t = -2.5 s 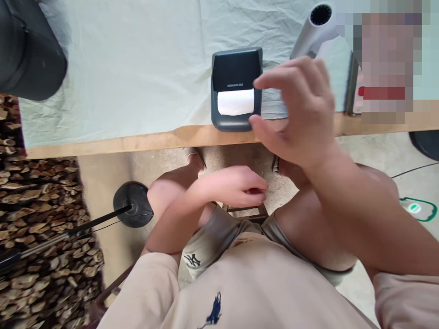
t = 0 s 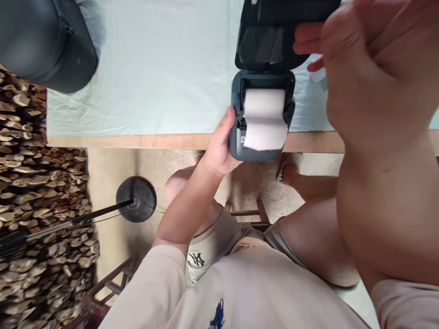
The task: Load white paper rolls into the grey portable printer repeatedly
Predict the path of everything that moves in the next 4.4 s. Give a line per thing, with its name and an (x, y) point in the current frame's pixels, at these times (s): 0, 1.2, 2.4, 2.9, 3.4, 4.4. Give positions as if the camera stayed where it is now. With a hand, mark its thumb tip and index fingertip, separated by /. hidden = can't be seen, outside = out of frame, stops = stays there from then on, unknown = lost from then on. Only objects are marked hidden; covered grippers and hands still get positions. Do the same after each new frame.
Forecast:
grey portable printer: (262, 111) (240, 101) (246, 102) (252, 109) (251, 105) (247, 107)
thick white paper roll with narrow core: (265, 104) (305, 81) (292, 87) stops
thin white paper roll with wide core: (317, 73) (317, 73) (364, 2) (275, 86) (258, 109) (240, 143)
left hand: (221, 99)/(267, 111) (205, 97)/(257, 96) (211, 93)/(264, 93) (223, 96)/(261, 100) (215, 96)/(261, 102) (222, 107)/(253, 98)
right hand: (325, 11)/(319, 29) (288, 96)/(300, 70) (342, 35)/outside (276, 97)/(265, 77) (271, 108)/(252, 116) (261, 105)/(261, 56)

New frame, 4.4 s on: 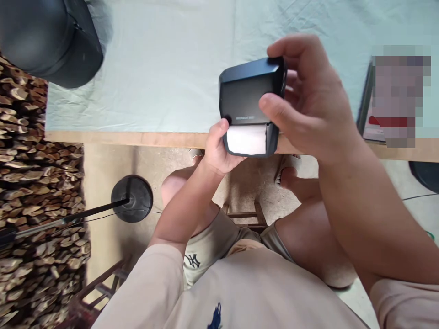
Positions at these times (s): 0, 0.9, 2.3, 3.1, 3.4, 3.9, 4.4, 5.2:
grey portable printer: (251, 107) (252, 108) (247, 102) (237, 92) (239, 92) (248, 99) (254, 103) (256, 104)
thick white paper roll with narrow core: (293, 90) (293, 90) (293, 90) (293, 90) (293, 90) (277, 91) (259, 93) (258, 93)
thin white paper roll with wide core: (246, 138) (244, 139) (410, 17) (353, 46) (353, 49) (353, 54) (353, 59) (353, 59)
left hand: (226, 107)/(255, 100) (228, 101)/(253, 105) (213, 98)/(252, 101) (204, 91)/(245, 91) (206, 93)/(243, 91) (219, 96)/(242, 89) (233, 99)/(250, 90) (235, 97)/(252, 92)
right hand: (264, 105)/(266, 60) (260, 127)/(265, 59) (434, 15)/(381, 2) (338, 76)/(350, 30) (303, 97)/(308, 44) unknown

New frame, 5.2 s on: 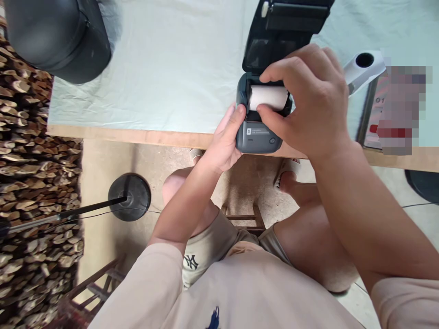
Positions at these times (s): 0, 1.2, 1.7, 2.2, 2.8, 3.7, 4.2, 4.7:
grey portable printer: (262, 108) (262, 108) (255, 109) (258, 112) (265, 109) (249, 103) (251, 105) (253, 105)
thick white paper roll with narrow core: (268, 98) (262, 108) (251, 135) (254, 137) (268, 105) (327, 66) (296, 93) (296, 93)
thin white paper roll with wide core: (357, 71) (357, 71) (357, 71) (357, 71) (357, 71) (357, 71) (357, 71) (370, 39)
left hand: (242, 100)/(258, 96) (258, 122)/(257, 108) (235, 103)/(252, 107) (225, 93)/(257, 93) (241, 101)/(256, 97) (221, 102)/(243, 100) (219, 102)/(242, 105) (223, 104)/(245, 102)
right hand: (266, 103)/(261, 82) (321, 58)/(317, 45) (264, 108)/(269, 69) (274, 109)/(274, 57) (330, 47)/(338, 79) (331, 76)/(321, 53) (306, 90)/(315, 59) (358, 60)/outside

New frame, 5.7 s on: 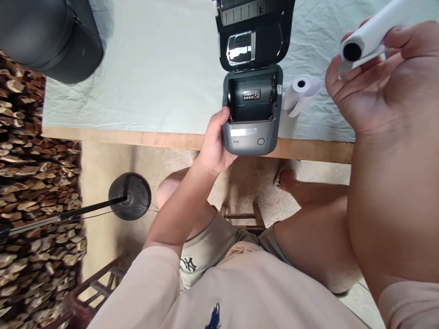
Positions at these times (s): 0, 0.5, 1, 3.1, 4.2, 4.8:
grey portable printer: (251, 106) (257, 111) (258, 109) (260, 113) (258, 109) (257, 106)
thin white paper roll with wide core: (374, 35) (270, 96) (258, 110) (262, 110) (396, 34) (348, 60)
left hand: (219, 103)/(245, 102) (240, 107)/(253, 101) (236, 103)/(252, 105) (223, 103)/(251, 109) (229, 103)/(253, 105) (219, 103)/(248, 103)
right hand: (374, 49)/(371, 32) (278, 113)/(263, 80) (273, 110)/(261, 109) (328, 48)/(317, 21) (424, 16)/(371, 26) (343, 87)/(359, 48)

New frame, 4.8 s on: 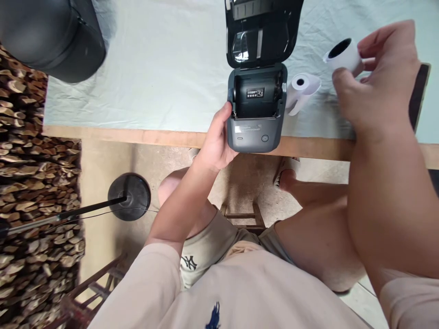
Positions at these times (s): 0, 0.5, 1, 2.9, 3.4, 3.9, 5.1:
grey portable printer: (257, 104) (250, 92) (253, 95) (263, 101) (261, 102) (258, 103) (266, 108)
thick white paper roll with narrow core: (298, 91) (298, 91) (295, 92) (265, 103) (259, 125) (254, 127) (273, 110)
thin white paper roll with wide core: (344, 58) (330, 68) (337, 65) stops
left hand: (220, 101)/(248, 101) (210, 89)/(244, 90) (218, 89)/(247, 91) (258, 127)/(254, 89) (247, 107)/(248, 85) (220, 84)/(252, 93) (244, 96)/(255, 96)
right hand: (341, 86)/(356, 47) (331, 92)/(329, 50) (286, 105)/(289, 82) unknown

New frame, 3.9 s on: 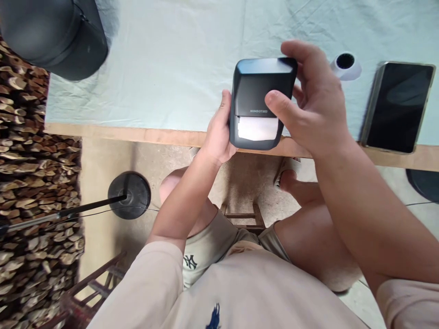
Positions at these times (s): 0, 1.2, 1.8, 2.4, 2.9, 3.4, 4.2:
grey portable printer: (261, 102) (270, 108) (251, 93) (252, 94) (254, 96) (262, 104) (261, 107)
thick white paper roll with narrow core: (258, 127) (277, 109) (295, 95) (289, 102) stops
thin white paper roll with wide core: (343, 67) (343, 67) (343, 67) (337, 72) (313, 81) (274, 94) (253, 136)
left hand: (224, 83)/(255, 93) (249, 96)/(259, 96) (223, 83)/(257, 91) (226, 85)/(258, 88) (229, 84)/(259, 87) (246, 91)/(262, 88) (225, 103)/(233, 88)
right hand: (266, 105)/(276, 50) (281, 118)/(274, 89) (278, 111)/(285, 84) (316, 94)/(347, 53) unknown

